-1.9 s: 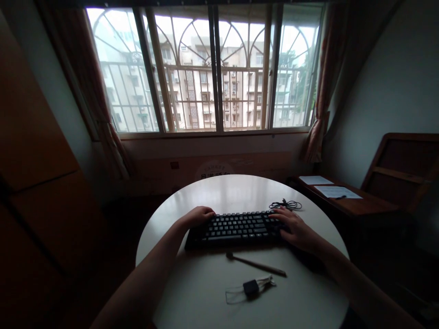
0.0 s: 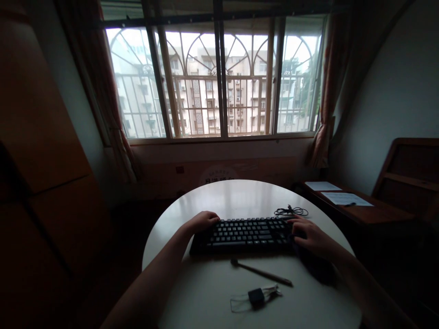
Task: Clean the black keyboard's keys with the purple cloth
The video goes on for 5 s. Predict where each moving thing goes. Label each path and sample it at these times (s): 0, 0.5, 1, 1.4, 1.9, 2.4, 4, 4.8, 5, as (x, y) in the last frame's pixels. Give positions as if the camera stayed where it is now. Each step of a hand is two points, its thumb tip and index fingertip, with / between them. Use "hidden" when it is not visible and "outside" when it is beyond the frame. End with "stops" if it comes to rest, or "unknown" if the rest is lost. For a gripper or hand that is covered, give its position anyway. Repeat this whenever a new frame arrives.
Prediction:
right hand: (296, 239)/(295, 238) (298, 244)/(297, 242) (296, 242)/(295, 240) (298, 244)/(296, 241) (300, 246)/(300, 243) (305, 246)/(304, 243) (311, 240)/(320, 242) (302, 240)/(312, 239) (304, 240)/(312, 239)

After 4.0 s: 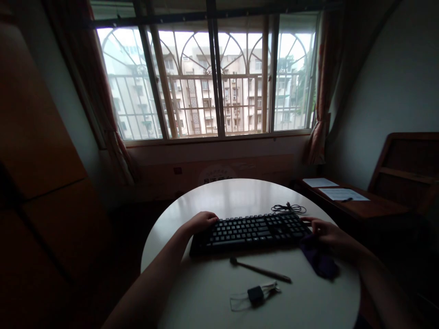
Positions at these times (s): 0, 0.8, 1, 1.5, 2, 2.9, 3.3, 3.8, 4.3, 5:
right hand: (309, 237)/(318, 239) (301, 237)/(310, 236) (302, 237)/(310, 236) (301, 237)/(305, 234) (305, 237)/(310, 236) (302, 235)/(296, 215) (298, 233)/(293, 216) (297, 231)/(296, 216) (296, 232)/(295, 217) (293, 232)/(296, 219)

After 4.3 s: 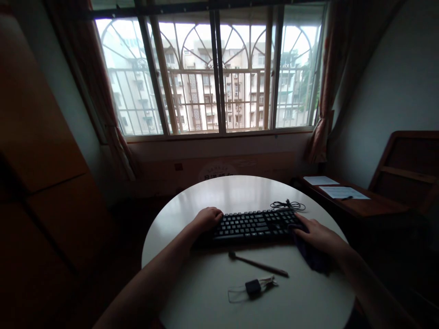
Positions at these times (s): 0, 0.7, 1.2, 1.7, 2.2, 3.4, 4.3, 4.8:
right hand: (294, 228)/(294, 214) (291, 228)/(295, 215) (298, 229)/(295, 215) (303, 225)/(297, 215) (302, 225)/(297, 216) (303, 224)/(301, 226) (308, 233)/(302, 226) (302, 224)/(301, 228)

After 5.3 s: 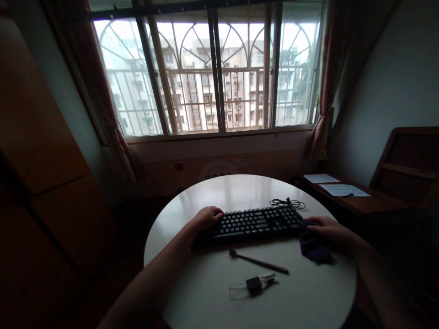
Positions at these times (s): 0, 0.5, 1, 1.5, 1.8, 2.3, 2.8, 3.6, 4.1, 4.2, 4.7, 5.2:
purple cloth: (315, 245) (315, 242) (304, 234) (284, 240) (286, 243) (288, 249) (290, 248) (287, 248) (282, 249) (278, 249) (297, 246) (297, 246)
black keycap puller with wire loops: (254, 285) (254, 285) (254, 285) (254, 285) (254, 285) (254, 285) (254, 285) (254, 285) (254, 285) (254, 285) (254, 290) (258, 295)
right hand: (305, 227)/(300, 224) (307, 218)/(303, 220) (308, 223)/(299, 216) (295, 229)/(295, 236) (292, 235)/(290, 238) (292, 243)/(293, 248) (295, 227)/(298, 237) (291, 238)/(291, 243) (287, 240)/(282, 242) (281, 249)/(278, 252) (265, 294)/(257, 283) (264, 289)/(259, 292)

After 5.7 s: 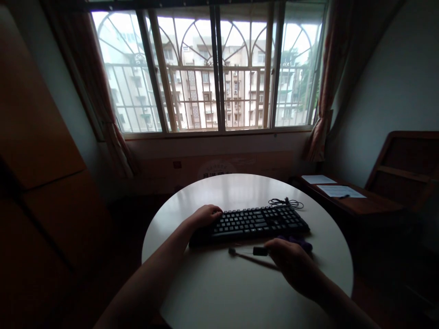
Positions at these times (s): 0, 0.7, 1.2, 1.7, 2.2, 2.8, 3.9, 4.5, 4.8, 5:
black keycap puller with wire loops: (260, 251) (268, 249) (274, 251) (285, 245) (280, 256) (278, 260) (277, 267) stops
right hand: (269, 251)/(265, 254) (275, 246)/(275, 257) (269, 251)/(278, 260) (278, 241)/(272, 252) (268, 251)/(267, 258) (266, 258)/(258, 256) (263, 267)/(264, 269) (261, 270)/(264, 271) (262, 270)/(262, 272) (262, 269)/(260, 271)

